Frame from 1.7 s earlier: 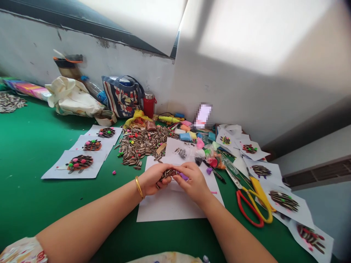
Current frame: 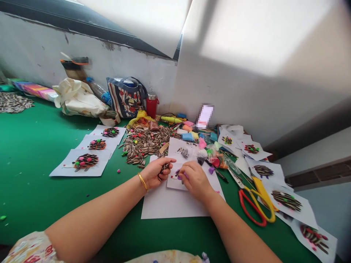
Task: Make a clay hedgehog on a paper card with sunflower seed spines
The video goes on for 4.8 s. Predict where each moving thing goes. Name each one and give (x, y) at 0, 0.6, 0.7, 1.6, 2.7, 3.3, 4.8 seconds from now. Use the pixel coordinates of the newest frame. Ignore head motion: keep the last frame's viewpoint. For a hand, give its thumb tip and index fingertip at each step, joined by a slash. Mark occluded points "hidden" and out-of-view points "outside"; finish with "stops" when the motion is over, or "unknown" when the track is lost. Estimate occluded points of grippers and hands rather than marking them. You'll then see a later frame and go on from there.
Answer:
handful of sunflower seeds: (165, 168) (166, 188) (167, 188) (164, 172) hidden hidden (169, 179)
left hand: (173, 160)/(175, 161) (188, 175)/(182, 179) (188, 175)/(182, 178) (176, 159)/(174, 165) (175, 179)/(180, 180) (176, 180)/(179, 184) (183, 167)/(179, 175)
right hand: (181, 173)/(180, 176) (187, 169)/(185, 163) (186, 170)/(183, 164) (187, 173)/(186, 175) (183, 175)/(184, 177) (183, 175)/(184, 177) (187, 170)/(187, 173)

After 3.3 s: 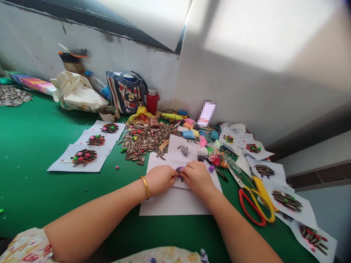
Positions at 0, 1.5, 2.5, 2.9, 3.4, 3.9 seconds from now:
left hand: (175, 178)/(179, 182) (183, 165)/(179, 172) (172, 167)/(176, 165) (173, 170)/(178, 170) stops
right hand: (182, 173)/(183, 175) (187, 168)/(187, 171) (185, 165)/(182, 166) stops

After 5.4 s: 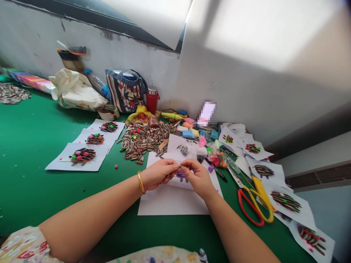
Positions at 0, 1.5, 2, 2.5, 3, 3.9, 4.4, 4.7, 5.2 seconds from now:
handful of sunflower seeds: (168, 176) (162, 164) (163, 166) (163, 165) (169, 178) (164, 172) (164, 171) stops
left hand: (181, 164)/(176, 171) (170, 155)/(172, 156) (172, 157)/(172, 159) (168, 152)/(175, 158) (178, 157)/(183, 176) (177, 162)/(175, 166) (176, 161)/(174, 163) (176, 161)/(174, 163) (172, 154)/(176, 164)
right hand: (183, 167)/(182, 165) (186, 164)/(183, 165) (186, 164)/(182, 167) (188, 163)/(183, 164) (177, 172)/(175, 176) (192, 165)/(192, 167) (188, 167)/(186, 169) stops

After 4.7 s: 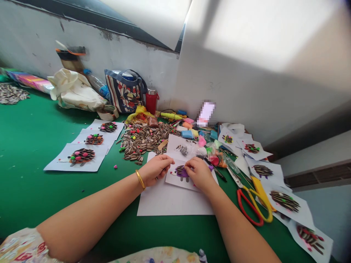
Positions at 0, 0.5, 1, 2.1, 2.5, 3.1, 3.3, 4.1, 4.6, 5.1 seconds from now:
handful of sunflower seeds: (164, 170) (164, 169) (169, 179) (169, 179) (168, 177) hidden hidden hidden (163, 171) (169, 178)
left hand: (175, 161)/(173, 163) (172, 154)/(175, 164) (178, 158)/(181, 177) (180, 161)/(181, 176) (181, 164)/(178, 173) (178, 161)/(175, 167) (174, 158)/(173, 164) (174, 157)/(173, 164) (173, 155)/(173, 163) (176, 155)/(181, 175)
right hand: (187, 167)/(185, 169) (186, 166)/(185, 169) (177, 173)/(173, 172) (177, 175)/(173, 176) (183, 168)/(179, 170) (188, 168)/(188, 170) (190, 170)/(189, 172) (187, 169)/(185, 172) (186, 169)/(184, 171) (179, 172)/(174, 169)

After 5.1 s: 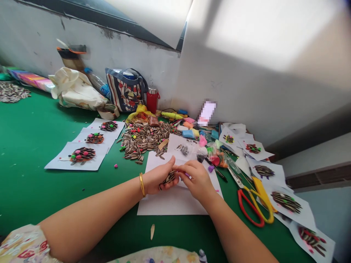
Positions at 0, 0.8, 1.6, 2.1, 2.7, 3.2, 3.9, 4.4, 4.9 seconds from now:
handful of sunflower seeds: (169, 178) (168, 178) hidden hidden hidden hidden (164, 170) (170, 181) (169, 179)
left hand: (177, 155)/(182, 175) (182, 164)/(177, 172) (180, 163)/(176, 170) (182, 166)/(176, 172) (176, 158)/(173, 165) (176, 158)/(174, 165) (174, 155)/(175, 164) (179, 158)/(181, 180) (183, 168)/(178, 175)
right hand: (180, 172)/(175, 169) (183, 170)/(181, 172) (186, 166)/(184, 164) (184, 169)/(182, 167) (190, 171)/(190, 174) (189, 172)/(188, 175) (187, 170)/(187, 173) (178, 175)/(173, 172) (185, 169)/(184, 174)

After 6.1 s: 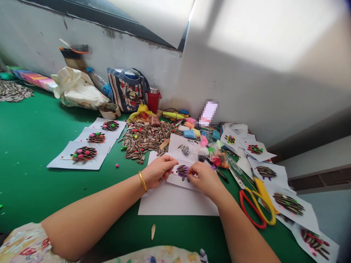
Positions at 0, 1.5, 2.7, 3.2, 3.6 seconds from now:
handful of sunflower seeds: hidden hidden (168, 173) (170, 182) (170, 179)
left hand: (180, 163)/(175, 165) (180, 171)/(180, 173) (177, 155)/(182, 170) (180, 157)/(183, 182) (177, 155)/(181, 175)
right hand: (191, 175)/(189, 176) (190, 173)/(188, 175) (187, 172)/(186, 174) (177, 176)/(174, 177) (178, 189)/(173, 192)

